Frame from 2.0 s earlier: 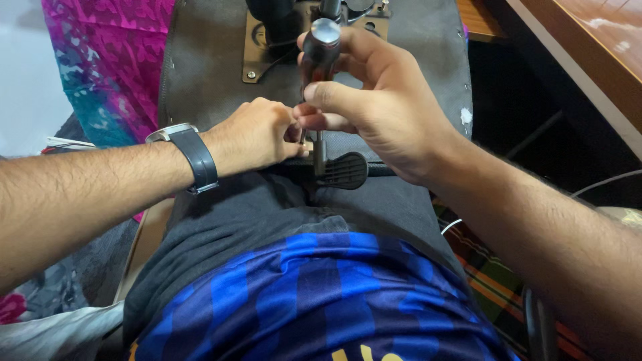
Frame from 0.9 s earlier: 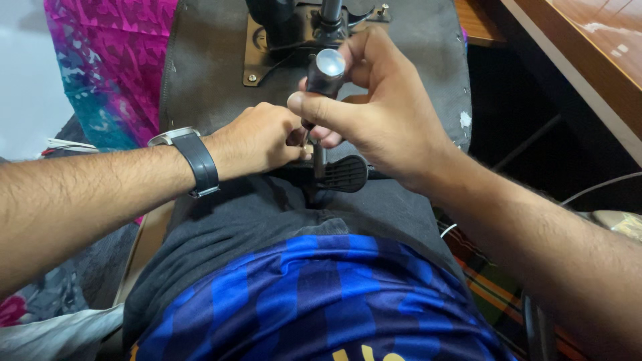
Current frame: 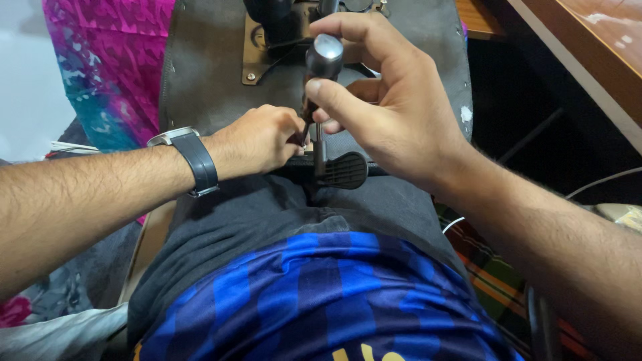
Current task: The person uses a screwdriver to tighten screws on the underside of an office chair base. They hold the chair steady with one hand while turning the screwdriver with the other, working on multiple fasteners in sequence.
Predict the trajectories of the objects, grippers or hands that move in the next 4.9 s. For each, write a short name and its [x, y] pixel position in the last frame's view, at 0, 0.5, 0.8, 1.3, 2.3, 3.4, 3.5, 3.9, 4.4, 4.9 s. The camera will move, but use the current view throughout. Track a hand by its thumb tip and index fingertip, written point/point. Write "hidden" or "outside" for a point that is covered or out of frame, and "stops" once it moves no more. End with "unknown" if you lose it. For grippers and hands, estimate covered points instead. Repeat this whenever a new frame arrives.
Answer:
red and black screwdriver with silver cap: [317, 84] [316, 87] [330, 99] [325, 107] [330, 108] [324, 118] [323, 126] [315, 99] [329, 103] [328, 115]
right hand: [318, 90]/[317, 29] [318, 96]/[310, 33] [314, 90]/[315, 58] [307, 112]/[302, 65] [310, 98]/[337, 80] [307, 116]/[323, 95] [296, 124]/[326, 102] [320, 89]/[297, 65] [328, 70]/[310, 66] [304, 106]/[320, 86]

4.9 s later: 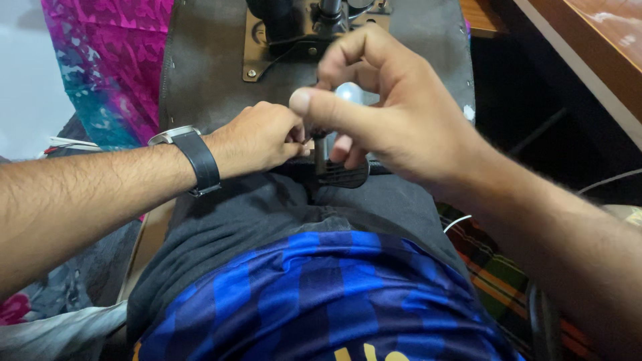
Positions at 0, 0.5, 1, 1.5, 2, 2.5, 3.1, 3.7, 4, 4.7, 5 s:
red and black screwdriver with silver cap: [332, 113] [318, 122] [317, 105] [319, 96] [321, 101] [326, 108] [328, 107] [327, 107] [310, 113] [314, 123] [316, 108]
left hand: [304, 151]/[298, 145] [297, 148]/[303, 136] [313, 152]/[312, 131] [298, 150]/[298, 142] [308, 154]/[303, 144] [305, 148]/[302, 143] [307, 150]/[295, 143] [302, 151]/[295, 144] [302, 150]/[309, 140] [301, 155]/[305, 141] [307, 155]/[311, 143]
right hand: [307, 103]/[324, 83] [298, 127]/[327, 93] [307, 88]/[303, 71] [334, 90]/[314, 64] [330, 81]/[313, 66] [311, 97]/[311, 83] [310, 91]/[306, 85] [312, 91]/[314, 81] [306, 110]/[300, 83] [299, 134]/[322, 96] [316, 99]/[302, 74]

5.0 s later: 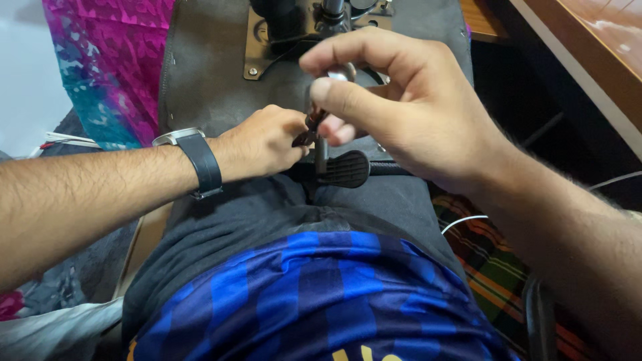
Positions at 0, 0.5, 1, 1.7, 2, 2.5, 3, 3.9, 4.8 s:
red and black screwdriver with silver cap: [323, 102] [334, 99] [336, 114] [335, 95] [327, 91] [342, 93] [342, 100] [330, 105] [333, 100]
left hand: [309, 151]/[314, 139] [306, 145]/[299, 142] [310, 153]/[313, 138] [311, 142]/[313, 137] [315, 141]/[317, 136] [315, 138]/[317, 133] [308, 140]/[313, 139] [310, 145]/[307, 146] [307, 147]/[307, 144]
right hand: [324, 93]/[309, 67] [318, 81]/[324, 63] [308, 102]/[362, 77] [331, 85]/[349, 50] [341, 85]/[326, 49] [348, 75]/[347, 57] [337, 91]/[374, 74] [323, 99]/[334, 75] [322, 96]/[339, 63]

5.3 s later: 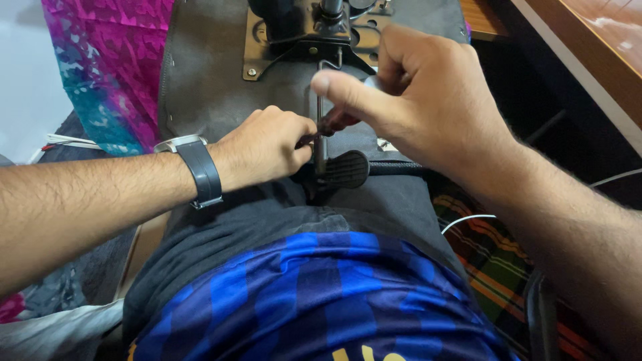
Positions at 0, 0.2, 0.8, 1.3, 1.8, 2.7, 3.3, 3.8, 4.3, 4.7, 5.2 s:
red and black screwdriver with silver cap: [345, 112] [350, 110] [329, 98] [333, 103] [326, 98] [328, 93] [338, 100] [335, 87] [335, 89] [332, 94] [340, 87]
right hand: [329, 90]/[398, 102] [345, 81]/[408, 111] [324, 100]/[333, 50] [329, 88]/[358, 69] [339, 97]/[317, 57] [338, 72]/[337, 46] [338, 70]/[351, 58] [351, 63]/[329, 11] [340, 77]/[344, 17] [336, 64]/[337, 42] [352, 60]/[348, 35]

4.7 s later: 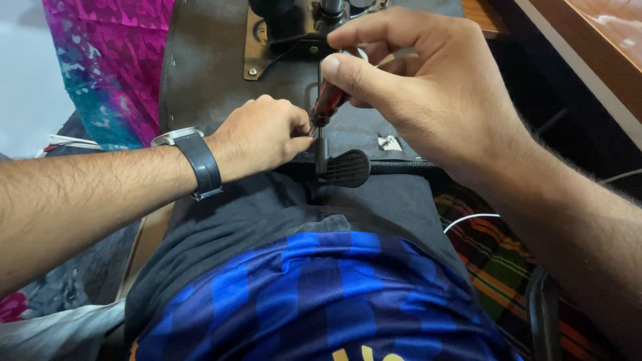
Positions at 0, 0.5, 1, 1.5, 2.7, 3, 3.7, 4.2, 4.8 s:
red and black screwdriver with silver cap: [332, 93] [340, 86] [350, 89] [343, 86] [336, 115] [321, 108] [321, 110] [342, 103] [329, 112]
left hand: [310, 141]/[301, 140] [310, 140]/[305, 136] [310, 141]/[306, 140] [312, 142]/[305, 140] [306, 148]/[312, 149] [315, 145]/[313, 138] [306, 145]/[303, 146] stops
right hand: [336, 64]/[337, 42] [352, 59]/[348, 35] [357, 57]/[371, 27] [356, 64]/[360, 39] [324, 97]/[341, 70] [318, 113]/[330, 77] [327, 129]/[319, 85] [335, 93]/[393, 105] [318, 113]/[360, 109]

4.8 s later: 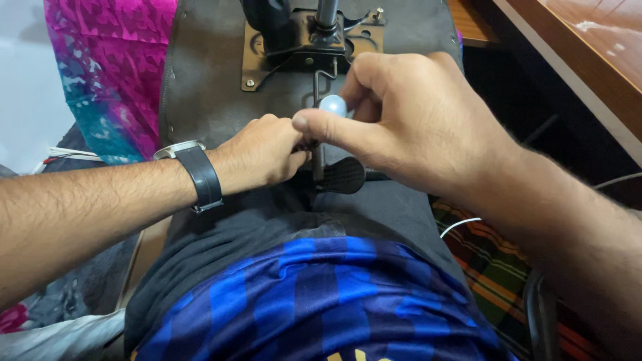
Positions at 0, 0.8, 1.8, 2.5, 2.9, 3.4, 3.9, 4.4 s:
red and black screwdriver with silver cap: [324, 120] [338, 104] [319, 107] [329, 109] [335, 109] [335, 101] [337, 102] [327, 111]
left hand: [305, 157]/[303, 152] [308, 150]/[306, 151] [307, 156]/[308, 150] [313, 154]/[311, 145] [311, 156]/[311, 146] [312, 150]/[315, 140] [313, 152]/[312, 143] [316, 156]/[312, 149]
right hand: [313, 121]/[355, 117] [339, 111]/[357, 70] [331, 103]/[312, 55] [310, 81]/[331, 102] [345, 106]/[340, 65] [336, 75]/[330, 65] [348, 66]/[322, 92] [328, 94]/[300, 90]

